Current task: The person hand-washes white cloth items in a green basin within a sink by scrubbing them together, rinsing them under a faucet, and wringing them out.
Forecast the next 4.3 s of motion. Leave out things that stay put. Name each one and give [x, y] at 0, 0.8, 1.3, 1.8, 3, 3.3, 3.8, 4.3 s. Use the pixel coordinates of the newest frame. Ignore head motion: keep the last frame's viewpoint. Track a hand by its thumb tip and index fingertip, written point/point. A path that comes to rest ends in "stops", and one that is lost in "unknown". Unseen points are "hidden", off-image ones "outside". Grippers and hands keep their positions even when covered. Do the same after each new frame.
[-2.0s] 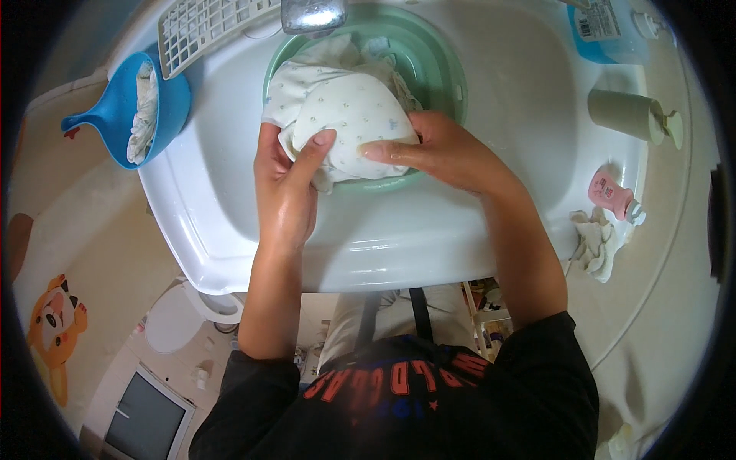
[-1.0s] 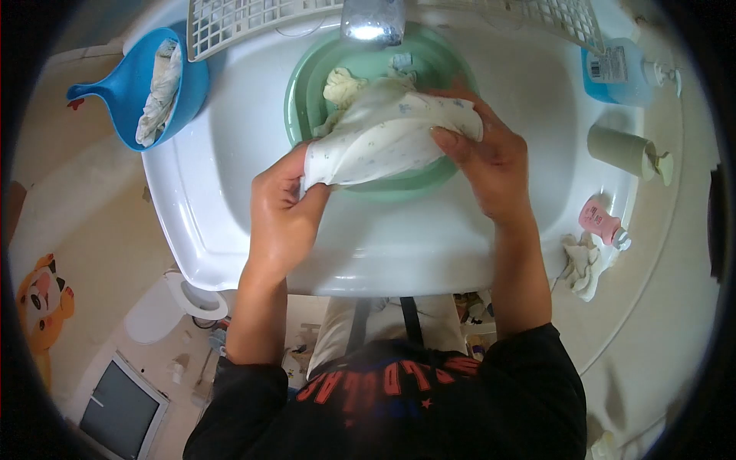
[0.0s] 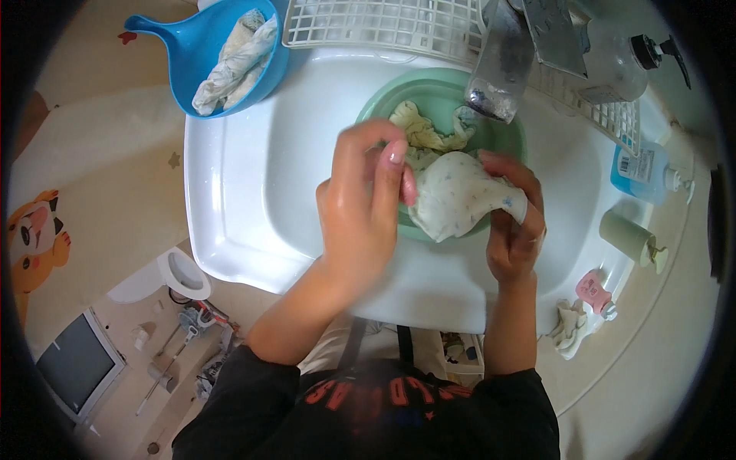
white cloth with blue print: [458, 193] [448, 153] [452, 152] [432, 145] [411, 158] [437, 164] [422, 163] [433, 160]
left hand: [399, 152]/[396, 139] [439, 117]/[436, 122] [451, 124]/[450, 119] [395, 85]/[426, 96] [413, 111]/[420, 120] [417, 118]/[414, 130] [371, 122]/[393, 121] [434, 144]/[420, 122]
right hand: [487, 202]/[494, 184] [540, 152]/[555, 137] [586, 10]/[572, 44] [461, 136]/[448, 133] [435, 113]/[425, 126] [466, 117]/[451, 132] [480, 133]/[459, 117] [468, 145]/[450, 123]

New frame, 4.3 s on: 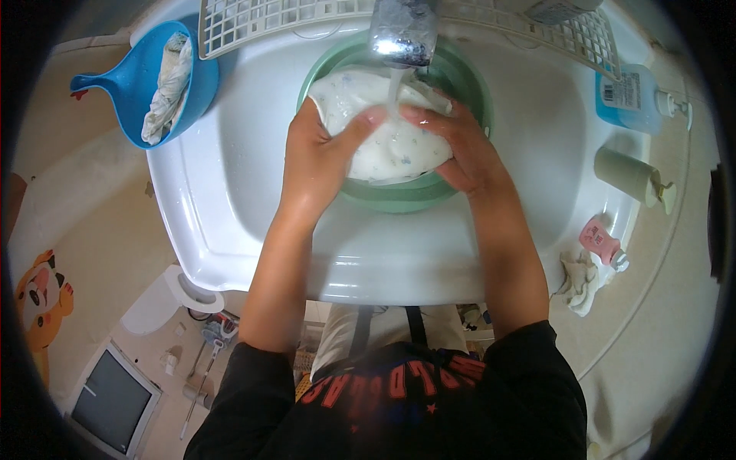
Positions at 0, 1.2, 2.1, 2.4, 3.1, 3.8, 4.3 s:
white cloth with blue print: [382, 129] [406, 102] [409, 90] [400, 115] [376, 102] [385, 123] [390, 119]
left hand: [375, 111]/[360, 93] [374, 79]/[391, 84] [383, 81]/[394, 81] [345, 75]/[365, 65] [320, 90]/[362, 88] [351, 94]/[358, 90] [366, 95]/[359, 73]
right hand: [413, 103]/[395, 85] [389, 75]/[393, 65] [394, 86]/[404, 81] [439, 76]/[418, 66] [362, 163]/[355, 138] [418, 107]/[416, 70] [432, 91]/[436, 77]

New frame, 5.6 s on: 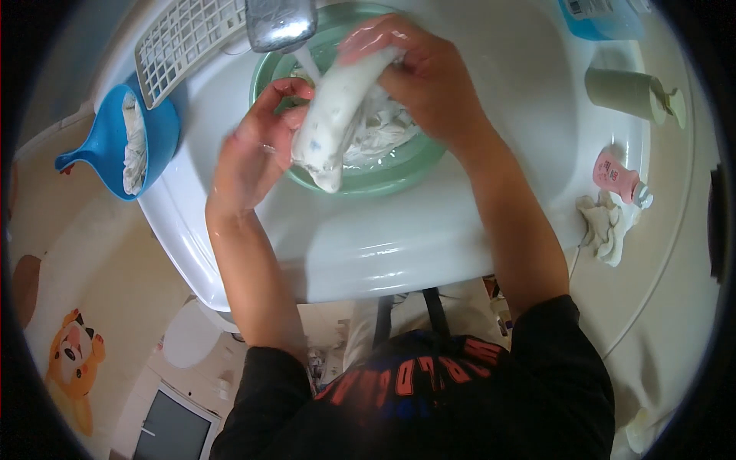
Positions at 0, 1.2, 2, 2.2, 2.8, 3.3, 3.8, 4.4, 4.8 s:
white cloth with blue print: [343, 115] [237, 107] [321, 89] [344, 81] [320, 136] [329, 193] [352, 147] [303, 202] [311, 178]
left hand: [303, 110]/[307, 76] [209, 95]/[226, 71] [312, 93]/[317, 81] [336, 113]/[331, 87] [306, 127]/[312, 102] [264, 192]/[317, 144] [293, 193]/[279, 171] [251, 178]/[268, 162] [282, 124]/[290, 124]
right hand: [378, 73]/[354, 55] [362, 67]/[332, 81] [349, 75]/[334, 52] [365, 61]/[351, 47] outside [362, 240]/[328, 123] [361, 197]/[350, 149] [329, 249]/[298, 153] [331, 229]/[334, 200]

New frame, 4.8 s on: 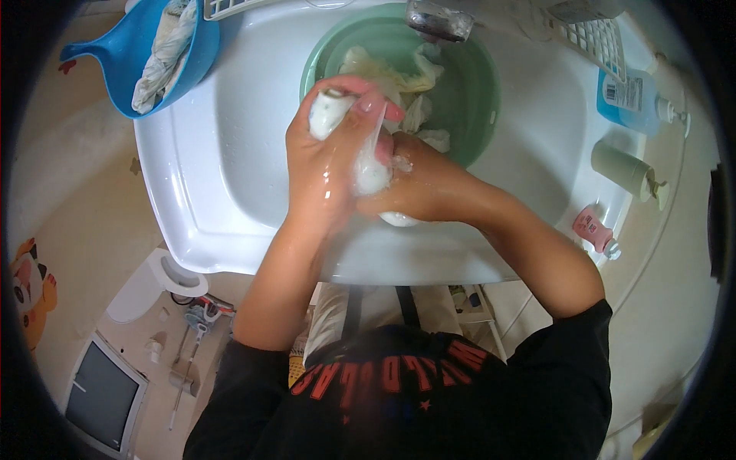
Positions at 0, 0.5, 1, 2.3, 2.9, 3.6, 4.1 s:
white cloth with blue print: [362, 155] [377, 148] [360, 162] [361, 160] [386, 181] [359, 202] [375, 199]
left hand: [372, 95]/[368, 97] [381, 70]/[369, 130] [347, 107]/[349, 107] [360, 109]/[374, 130] [425, 125]/[413, 172] [284, 127]/[310, 160] [417, 115]/[397, 184]
right hand: [361, 210]/[361, 182] [362, 199]/[374, 171] [364, 195]/[370, 111] [354, 188]/[367, 171] [382, 247]/[377, 239] [371, 235]/[369, 169] [355, 232]/[362, 217]

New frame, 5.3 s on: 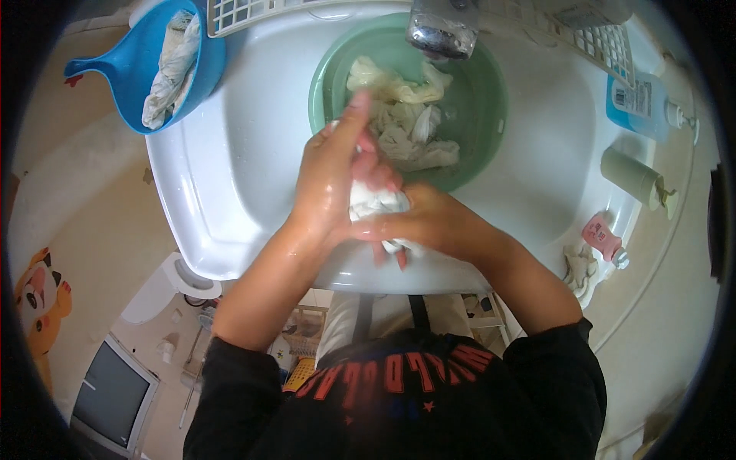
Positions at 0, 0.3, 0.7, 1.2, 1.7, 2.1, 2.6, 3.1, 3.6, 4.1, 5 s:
white cloth with blue print: [377, 201] [387, 181] [381, 205] [364, 227] [368, 230] [373, 229] [393, 167] [373, 179] [339, 248] [359, 231] [358, 201]
left hand: [364, 100]/[368, 148] [309, 117]/[316, 141] [302, 148]/[332, 168] [350, 176]/[358, 235] [348, 106]/[333, 189] [395, 114]/[369, 173] [390, 140]/[343, 114] [416, 190]/[370, 130] [303, 179]/[326, 245] [352, 151]/[389, 151] [312, 140]/[326, 143]
right hand: [372, 244]/[376, 249] [377, 243]/[349, 230] [392, 174]/[388, 138] [358, 248]/[363, 223] [346, 270]/[359, 271] [356, 270]/[368, 275] [407, 163]/[429, 149] [376, 223]/[375, 204] [331, 279]/[334, 263] [369, 286]/[391, 278] [361, 211]/[321, 216]

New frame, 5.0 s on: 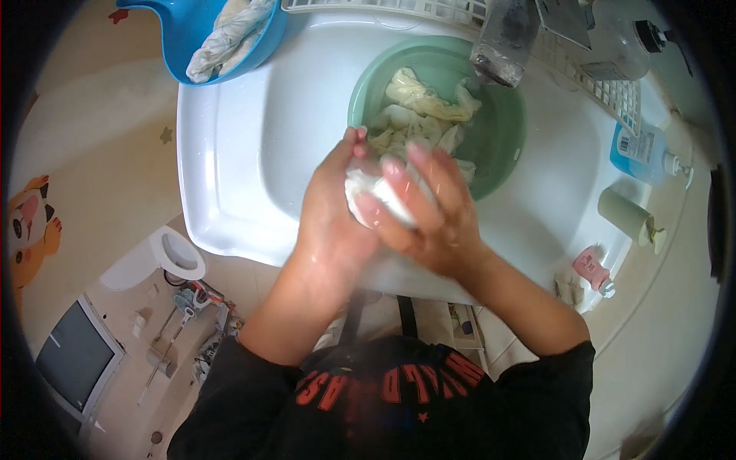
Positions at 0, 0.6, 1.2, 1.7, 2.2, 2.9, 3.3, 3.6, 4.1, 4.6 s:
white cloth with blue print: [382, 195] [379, 217] [384, 251] [367, 170] [207, 37] [215, 33] stops
pale yellowish cloth: [428, 98] [428, 98] [428, 98] [428, 98] [412, 92] [446, 105] [436, 90] [435, 104] [434, 110] [420, 113]
left hand: [351, 130]/[363, 136] [410, 184]/[366, 209] [469, 158]/[420, 214] [393, 182]/[329, 124] [226, 13]/outside [409, 123]/[418, 108] [411, 129]/[415, 115] [409, 105]/[406, 87] [349, 100]/[352, 83] [357, 73]/[396, 93]
right hand: [382, 206]/[354, 198] [365, 227]/[383, 219] [352, 286]/[355, 277] [376, 210]/[387, 159] [435, 113]/[433, 97] [458, 136]/[457, 130] [466, 149]/[464, 147] [502, 136]/[490, 114] [552, 140]/[544, 120] [456, 116]/[445, 100]

